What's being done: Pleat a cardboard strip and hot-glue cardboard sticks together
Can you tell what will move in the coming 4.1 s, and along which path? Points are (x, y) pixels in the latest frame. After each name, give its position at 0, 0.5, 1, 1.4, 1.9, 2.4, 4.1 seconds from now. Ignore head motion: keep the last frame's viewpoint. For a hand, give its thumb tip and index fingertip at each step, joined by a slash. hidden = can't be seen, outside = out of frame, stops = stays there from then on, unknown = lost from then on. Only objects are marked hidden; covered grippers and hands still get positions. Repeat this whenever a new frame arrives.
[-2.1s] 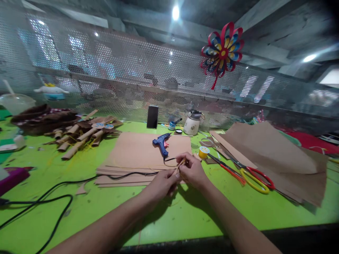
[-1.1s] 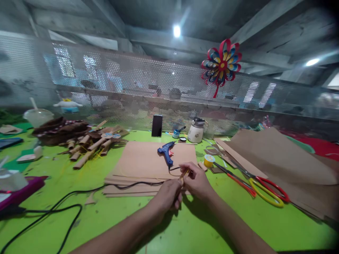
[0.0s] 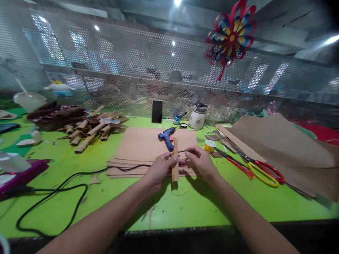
folded brown cardboard strip: (175, 160) (171, 153) (164, 148) (166, 149) (168, 152) (168, 155) (168, 160)
left hand: (171, 160)/(171, 159) (165, 152)/(164, 154) (158, 148)/(159, 148) (160, 149)/(161, 150) (163, 149)/(163, 154) (162, 151)/(162, 153) (165, 156)/(161, 159)
right hand: (174, 156)/(175, 155) (156, 172)/(160, 178) (156, 184)/(163, 199) (162, 169)/(161, 175) (159, 171)/(161, 181) (158, 172)/(161, 183) (198, 140)/(199, 145)

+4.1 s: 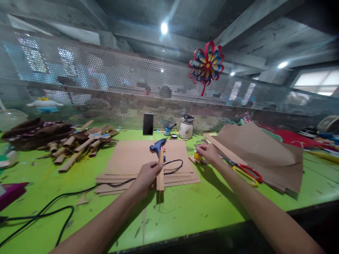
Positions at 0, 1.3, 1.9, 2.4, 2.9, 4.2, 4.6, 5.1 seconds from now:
folded brown cardboard strip: (160, 170) (149, 161) (153, 163) (154, 166) (155, 168) stops
blue hot glue gun: (158, 146) (164, 137) (175, 154) (174, 161) stops
left hand: (157, 166)/(154, 170) (141, 157)/(142, 158) (148, 161)/(146, 165) (152, 162)/(152, 166) (153, 164)/(153, 167) stops
right hand: (186, 150)/(188, 154) (154, 141)/(155, 142) (176, 159)/(174, 169) (176, 168)/(176, 178) stops

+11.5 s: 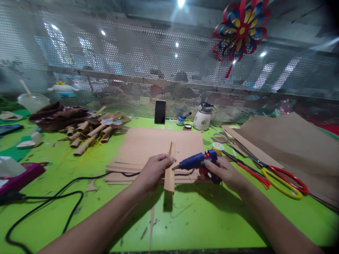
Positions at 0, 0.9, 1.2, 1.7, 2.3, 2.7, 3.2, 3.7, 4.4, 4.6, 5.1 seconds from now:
blue hot glue gun: (200, 161) (200, 160) (199, 160) (201, 159) (201, 165) (201, 164) (202, 165) (202, 167) (202, 163) (201, 166) (201, 169)
right hand: (195, 164)/(192, 174) (194, 162)/(193, 174) (194, 165)/(194, 177) (195, 163)/(194, 175) (197, 169)/(198, 181) (197, 168)/(195, 178) (198, 171)/(201, 181) (198, 172)/(202, 182) (197, 168)/(196, 178) (197, 170)/(199, 182) (197, 173)/(200, 185)

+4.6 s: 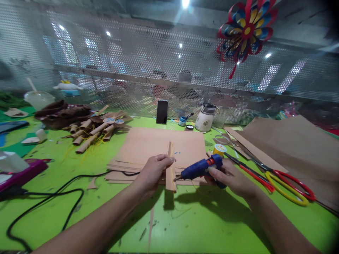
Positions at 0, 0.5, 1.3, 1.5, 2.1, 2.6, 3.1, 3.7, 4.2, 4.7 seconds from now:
folded brown cardboard strip: (171, 167) (170, 167) (171, 166) (166, 159) (167, 156) (168, 158) (161, 150) (160, 150) (161, 151) (168, 157)
blue hot glue gun: (203, 168) (203, 171) (208, 166) (226, 205) (196, 176) (194, 180) (190, 173) (189, 166) (193, 160) (207, 150)
left hand: (168, 162)/(166, 165) (167, 163)/(164, 165) (166, 160)/(165, 163) (162, 155)/(161, 156) (161, 151)/(161, 150) (160, 153)/(160, 155) (153, 148)/(152, 150) (149, 148)/(150, 150) (151, 148)/(151, 150) (161, 153)/(160, 156)
right hand: (199, 172)/(201, 185) (199, 175)/(202, 187) (206, 170)/(201, 180) (229, 206)/(207, 202) (194, 173)/(184, 188) (195, 176)/(182, 193) (190, 171)/(177, 187) (189, 166)/(177, 176) (192, 162)/(184, 168) (198, 157)/(193, 163)

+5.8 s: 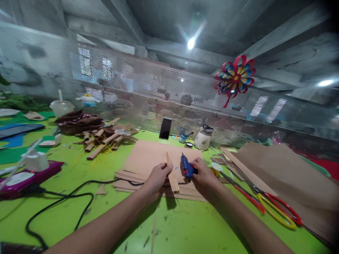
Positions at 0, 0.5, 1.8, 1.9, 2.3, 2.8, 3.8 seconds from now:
folded brown cardboard strip: (172, 173) (171, 173) (170, 174) (170, 175) (171, 172) (170, 170) (167, 166)
blue hot glue gun: (186, 167) (181, 152) (181, 156) stops
left hand: (165, 169)/(165, 170) (166, 168)/(164, 169) (163, 168)/(162, 170) (163, 167)/(161, 169) (162, 165)/(160, 167) (161, 164)/(160, 165) (157, 161)/(155, 162)
right hand: (185, 176)/(178, 169) (173, 158)/(173, 153) (176, 179)/(174, 183) (176, 182)/(174, 185) (171, 190)/(170, 190) (174, 189)/(173, 184) (174, 185)/(172, 189)

